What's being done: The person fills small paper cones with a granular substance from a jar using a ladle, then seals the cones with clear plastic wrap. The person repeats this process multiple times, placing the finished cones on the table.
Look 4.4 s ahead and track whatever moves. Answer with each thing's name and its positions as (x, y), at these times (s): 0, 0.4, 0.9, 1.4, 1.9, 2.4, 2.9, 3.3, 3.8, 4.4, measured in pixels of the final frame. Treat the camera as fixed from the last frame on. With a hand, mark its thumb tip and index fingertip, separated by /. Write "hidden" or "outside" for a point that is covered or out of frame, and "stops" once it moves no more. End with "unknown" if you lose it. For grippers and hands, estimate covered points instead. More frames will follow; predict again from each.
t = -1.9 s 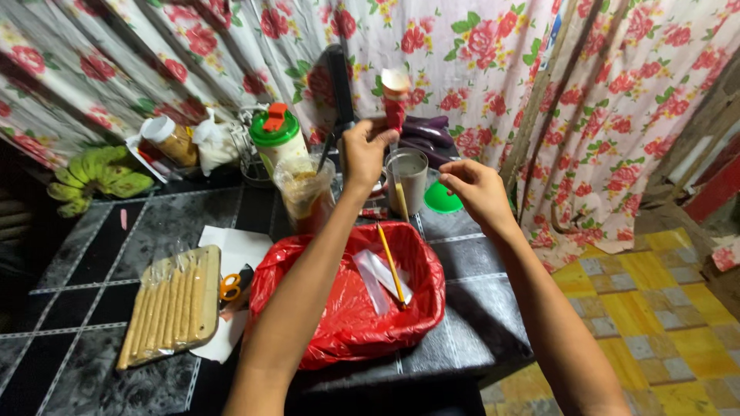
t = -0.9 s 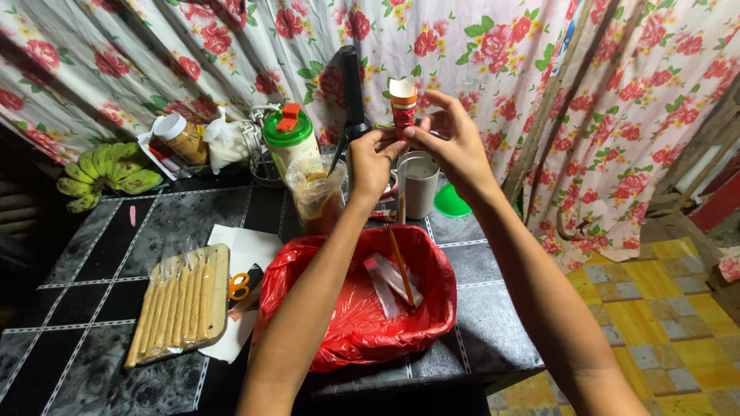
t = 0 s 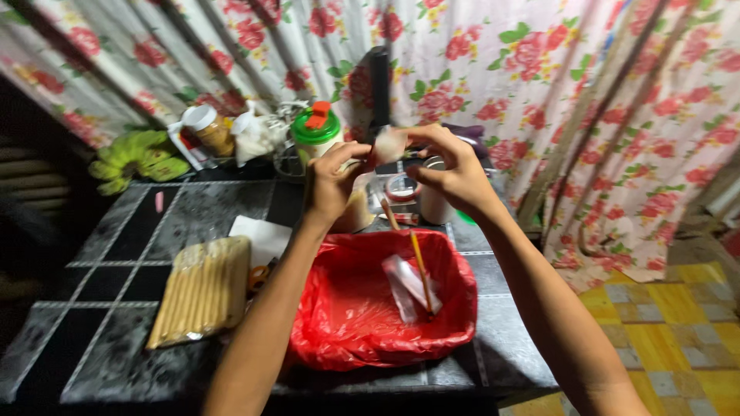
red cone-shaped tube funnel: (387, 148) (335, 192) (326, 187) (270, 157) (309, 180) (318, 188) (312, 191) (325, 188) (333, 173) (330, 171)
narrow clear plastic sleeve with brown filling: (385, 206) (337, 224) (331, 228) (305, 213) (297, 222) (300, 229) (301, 234) (310, 229) (318, 224) (320, 223)
dark long-handled spoon: (366, 158) (366, 158) (366, 158) (353, 169) (352, 164) (367, 150) (373, 151) (364, 130) (328, 109) (320, 105)
left hand: (363, 170)/(368, 151) (319, 195)/(323, 180) (310, 202)/(312, 187) (279, 187)/(277, 176) (300, 204)/(301, 195) (303, 213)/(305, 204) (300, 217)/(304, 212) (313, 211)/(316, 207) (326, 202)/(326, 194) (328, 197)/(327, 192)
right hand: (407, 174)/(403, 135) (345, 203)/(331, 176) (360, 188)/(340, 158) (361, 147)/(372, 152) (368, 136)/(364, 144) (394, 116)/(393, 127) (409, 118)/(404, 128) (395, 92)/(391, 104) (332, 62)/(334, 78) (326, 58)/(331, 73)

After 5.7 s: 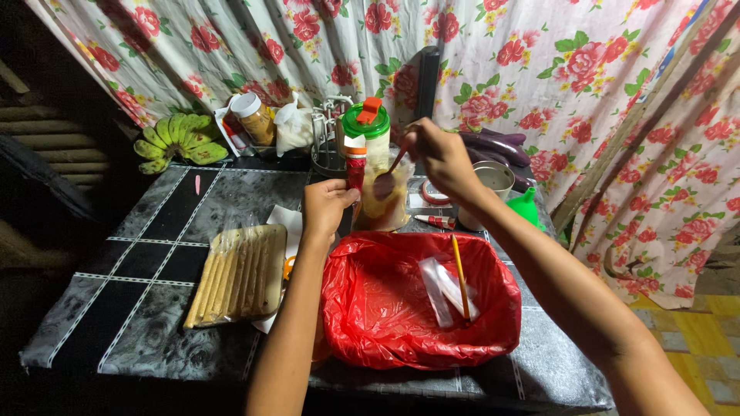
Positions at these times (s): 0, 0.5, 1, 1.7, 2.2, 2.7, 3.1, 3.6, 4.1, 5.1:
red cone-shaped tube funnel: (355, 163) (351, 159) (355, 160) (340, 128) (360, 119) (428, 106) (497, 118) (513, 120) (510, 112) (449, 152)
narrow clear plastic sleeve with brown filling: (354, 217) (353, 214) (355, 213) (360, 200) (370, 198) (412, 189) (488, 201) (491, 199) (486, 196) (477, 206)
dark long-handled spoon: (395, 163) (388, 167) (391, 163) (413, 150) (407, 155) (411, 150) stops
left hand: (358, 191)/(358, 184) (356, 189)/(357, 179) (359, 186)/(357, 180) (347, 163)/(347, 154) (367, 152)/(363, 140) (427, 143)/(425, 131) (489, 151)/(489, 138) (499, 150)/(500, 137) (500, 142)/(499, 130) (439, 175)/(445, 177)
right hand: (409, 134)/(407, 140) (401, 133)/(400, 144) (395, 141)/(400, 152) (432, 117)/(431, 126) (409, 141)/(417, 148) (460, 126)/(459, 125) (535, 125)/(531, 124) (556, 130)/(550, 126) (522, 136)/(517, 134) (484, 169)/(482, 170)

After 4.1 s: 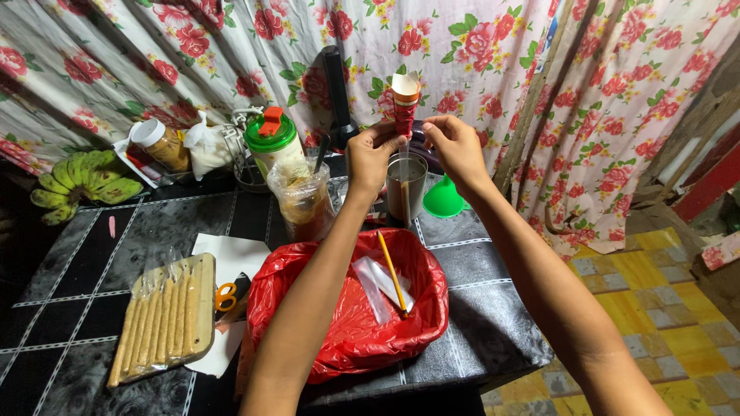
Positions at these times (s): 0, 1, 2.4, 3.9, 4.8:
red cone-shaped tube funnel: (405, 107) (353, 156) (334, 296) stops
narrow clear plastic sleeve with brown filling: (406, 191) (394, 204) (347, 216) (362, 187) (383, 193)
left hand: (406, 137)/(404, 124) (351, 181)/(358, 181) (366, 182)/(366, 173) (358, 149)/(362, 143) (384, 167)/(379, 159)
right hand: (427, 126)/(424, 125) (392, 167)/(393, 167) (397, 144)/(390, 146) (359, 155)/(357, 173) (389, 139)/(383, 142)

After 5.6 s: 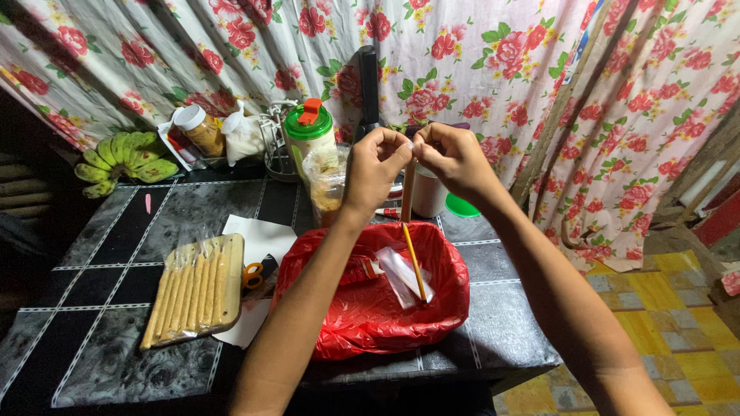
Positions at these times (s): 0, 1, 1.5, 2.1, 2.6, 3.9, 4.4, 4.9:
narrow clear plastic sleeve with brown filling: (408, 187) (388, 202) (361, 210) (324, 218) (312, 222) (264, 251) (232, 238) (215, 265)
left hand: (412, 145)/(410, 144) (394, 152)/(391, 147) (359, 170)/(364, 162) (341, 175)/(349, 168) (315, 180)/(319, 170) (275, 208)/(282, 192) (204, 180)/(214, 179) (185, 207)/(192, 221)
right hand: (416, 147)/(415, 151) (404, 151)/(400, 155) (376, 149)/(375, 158) (346, 135)/(345, 145) (315, 146)/(312, 152) (282, 176)/(280, 183) (248, 255)/(257, 259) (232, 267)/(233, 267)

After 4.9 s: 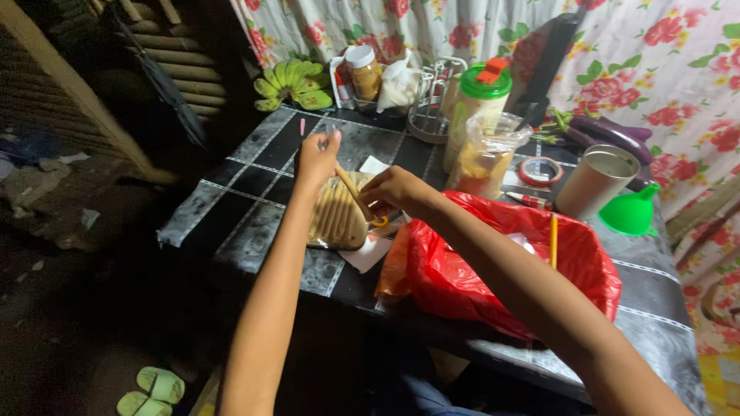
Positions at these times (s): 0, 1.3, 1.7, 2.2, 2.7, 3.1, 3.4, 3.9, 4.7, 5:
narrow clear plastic sleeve with brown filling: (351, 190) (306, 208) (300, 201) stops
empty narrow clear plastic sleeve: hidden hidden hidden hidden (513, 251) (529, 248) (535, 228) (540, 227) (591, 185) (600, 189)
left hand: (339, 132)/(338, 147) (310, 205)/(302, 192) (347, 192)/(360, 175) (450, 230)/(480, 207) (460, 257)/(481, 231) (491, 249)/(500, 224) (535, 235)/(537, 208) (538, 226)/(536, 225) (566, 198)/(568, 188) (579, 212)/(577, 208)
right hand: (363, 197)/(361, 198) (361, 216)/(368, 219) (409, 178)/(407, 177) (521, 230)/(522, 221) (524, 270)/(524, 265) (540, 243)/(543, 236) (543, 226)/(548, 219) (546, 221)/(549, 208) (620, 189)/(621, 178) (632, 176)/(623, 180)

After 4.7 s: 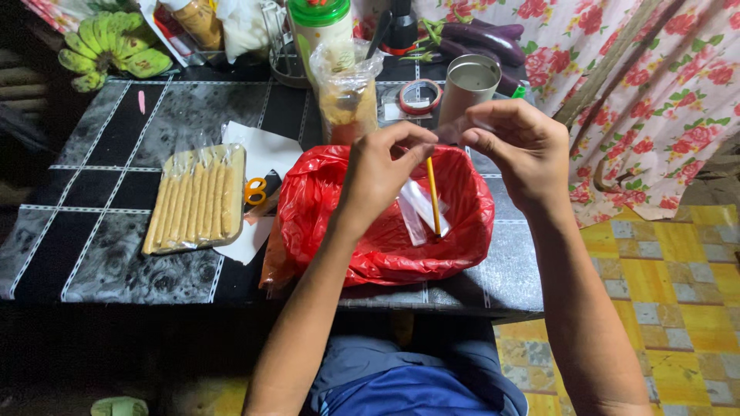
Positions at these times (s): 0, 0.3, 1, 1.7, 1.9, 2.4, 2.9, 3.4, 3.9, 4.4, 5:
red cone-shaped tube funnel: (360, 210) (360, 210) (360, 210) (360, 210) (360, 210) (365, 197) (395, 151) (400, 152) (401, 157) (389, 158) (378, 144)
empty narrow clear plastic sleeve: (451, 131) (460, 134) (419, 176) (382, 182) (355, 179) (337, 181) (339, 176) (349, 176) (352, 181) (352, 184) (340, 218)
left hand: (431, 150)/(431, 137) (441, 167)/(440, 161) (419, 189)/(417, 166) (377, 188)/(373, 179) (354, 180)/(354, 177) (340, 176)/(344, 172) (340, 170)/(344, 168) (352, 172)/(347, 160) (356, 174)/(355, 164) (359, 178)/(354, 166) (352, 168)/(351, 151)
right hand: (476, 132)/(477, 117) (489, 112)/(482, 117) (427, 167)/(429, 168) (397, 162)/(391, 142) (398, 179)/(394, 162) (389, 210)/(381, 182) (424, 163)/(417, 132) (430, 166)/(425, 136) (429, 172)/(426, 139) (415, 169)/(408, 137) (408, 153)/(402, 119)

